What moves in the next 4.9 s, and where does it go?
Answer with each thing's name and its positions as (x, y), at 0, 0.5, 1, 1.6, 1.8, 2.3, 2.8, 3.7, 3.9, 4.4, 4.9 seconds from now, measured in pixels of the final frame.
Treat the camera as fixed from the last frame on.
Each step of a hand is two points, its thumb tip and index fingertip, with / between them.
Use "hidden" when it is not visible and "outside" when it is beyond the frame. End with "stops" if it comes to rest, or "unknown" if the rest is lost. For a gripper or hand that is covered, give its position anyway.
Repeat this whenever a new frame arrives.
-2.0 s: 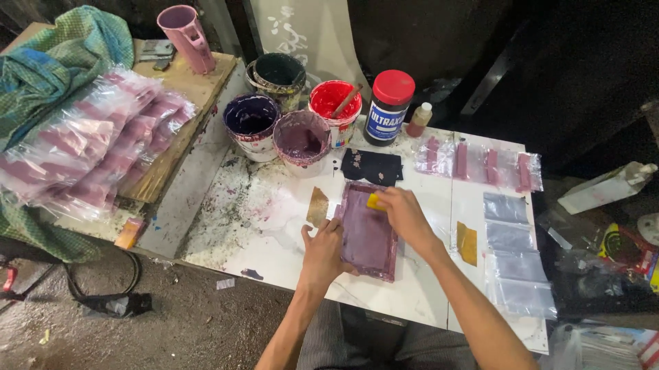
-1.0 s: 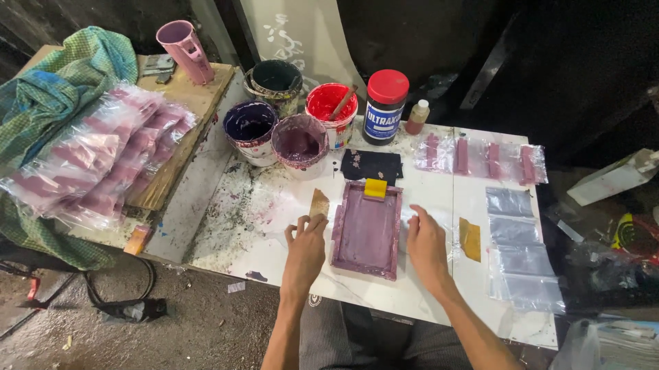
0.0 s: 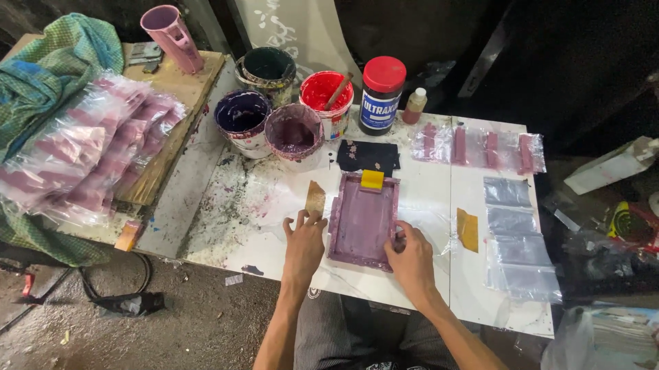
yellow squeegee: (372, 180) (372, 180) (372, 180) (372, 180) (372, 180) (388, 182) (410, 186) stops
purple-stained screen printing frame: (364, 221) (364, 222) (363, 221) (364, 221) (364, 221) (382, 223) (402, 226) stops
right hand: (387, 243)/(395, 225) (388, 241)/(395, 223) (387, 241)/(394, 223) (388, 241)/(395, 223) (387, 241)/(396, 223) (406, 244)/(414, 226) (428, 248)/(433, 229) stops

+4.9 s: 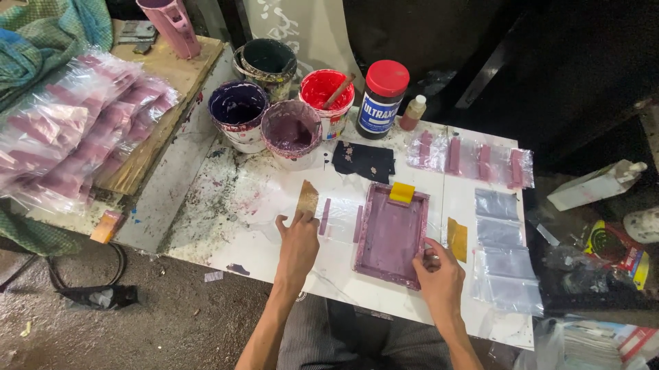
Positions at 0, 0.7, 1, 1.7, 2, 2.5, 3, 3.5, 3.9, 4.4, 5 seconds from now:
yellow squeegee: (402, 193) (402, 193) (402, 193) (402, 193) (402, 193) (402, 193) (403, 191) (395, 209) (397, 224) (391, 214) (393, 215)
left hand: (301, 234)/(316, 237) (300, 234)/(316, 237) (302, 233)/(317, 237) (372, 272)/(364, 234) (366, 281)/(362, 229) (370, 276)/(363, 230) (380, 275)/(367, 233) (380, 279)/(370, 229) (379, 279)/(367, 236) (381, 279)/(366, 243) (381, 279)/(363, 243)
right hand: (418, 258)/(423, 240) (418, 256)/(424, 238) (419, 256)/(424, 238) (431, 248)/(434, 235) (441, 253)/(438, 240) (435, 255)/(433, 243) (416, 197)/(415, 178) (406, 222)/(397, 211) (409, 235)/(401, 224) (407, 225)/(391, 216) (401, 217)/(388, 214)

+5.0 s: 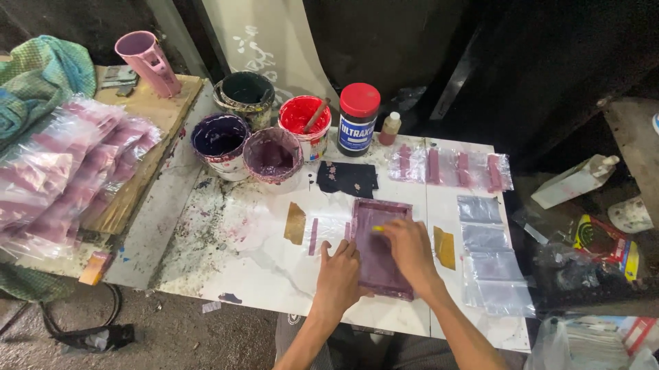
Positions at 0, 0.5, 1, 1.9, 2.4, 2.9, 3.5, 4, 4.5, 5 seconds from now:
yellow squeegee: (380, 229) (371, 219) (383, 247) (383, 215) (381, 280) (379, 243) (378, 236) (389, 240) (387, 276) (372, 256)
right hand: (387, 230)/(375, 229) (385, 229)/(371, 218) (397, 255)/(378, 248) (389, 224)/(382, 214) (389, 281)/(380, 286) (382, 253)/(376, 249) (392, 247)/(380, 242) (399, 246)/(390, 247) (406, 289)/(385, 273) (381, 262)/(371, 259)

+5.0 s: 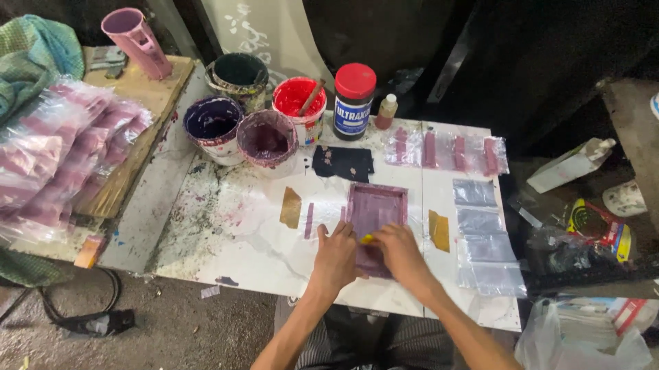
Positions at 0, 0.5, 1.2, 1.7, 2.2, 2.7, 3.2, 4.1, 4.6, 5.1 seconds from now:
yellow squeegee: (368, 239) (363, 263) (376, 249) (381, 259) (381, 202) (375, 213) (371, 229) (371, 230) (372, 195) (369, 259)
right hand: (376, 244)/(366, 242) (361, 277)/(361, 265) (382, 250)/(375, 255) (380, 259)/(376, 258) (385, 204)/(377, 203) (383, 217)/(374, 217) (378, 234)/(372, 234) (378, 246)/(371, 235) (379, 197)/(373, 198) (378, 267)/(373, 262)

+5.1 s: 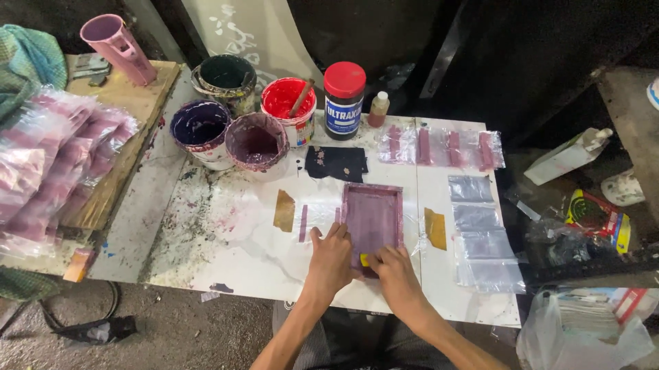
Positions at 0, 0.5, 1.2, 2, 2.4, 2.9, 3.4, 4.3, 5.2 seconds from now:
yellow squeegee: (366, 260) (377, 205) (374, 190) (375, 190) (375, 190) (375, 190) (375, 190) (403, 185) (411, 194)
purple-stained screen printing frame: (373, 231) (373, 233) (373, 233) (370, 232) (370, 232) (371, 232) (371, 231) (401, 226) (407, 235)
left hand: (365, 278)/(344, 244) (360, 280)/(346, 247) (361, 279)/(347, 244) (318, 244)/(323, 243) stops
right hand: (375, 268)/(370, 263) (381, 207)/(373, 201) (382, 187)/(374, 179) (396, 254)/(403, 231) (396, 255)/(403, 229) (397, 255)/(404, 231) (397, 253)/(403, 230) (423, 251)/(432, 227) (435, 261)/(441, 233)

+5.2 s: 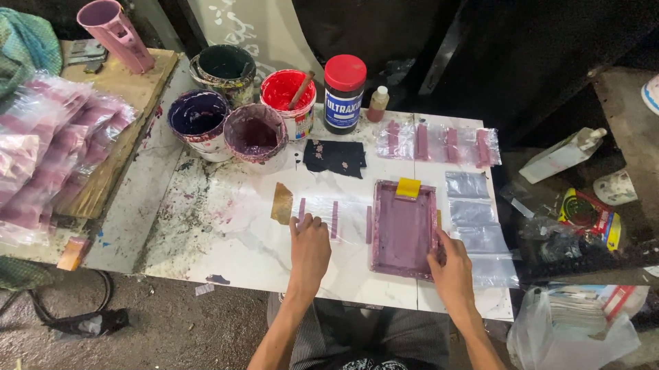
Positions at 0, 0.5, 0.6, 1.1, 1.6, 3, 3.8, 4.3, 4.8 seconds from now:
yellow squeegee: (408, 188) (408, 188) (408, 188) (408, 188) (408, 188) (407, 197) (404, 214) (402, 258) (387, 250)
left hand: (315, 236)/(322, 240) (315, 235)/(322, 241) (316, 235)/(322, 241) (325, 244)/(346, 220) (393, 276)/(382, 239) (396, 274)/(379, 240) stops
right hand: (431, 255)/(437, 228) (430, 254)/(437, 228) (431, 254)/(437, 228) (445, 237)/(447, 221) (427, 190)/(427, 176) (418, 203)/(414, 203) (413, 220)/(405, 222) (416, 266)/(406, 269) (397, 253)/(392, 264)

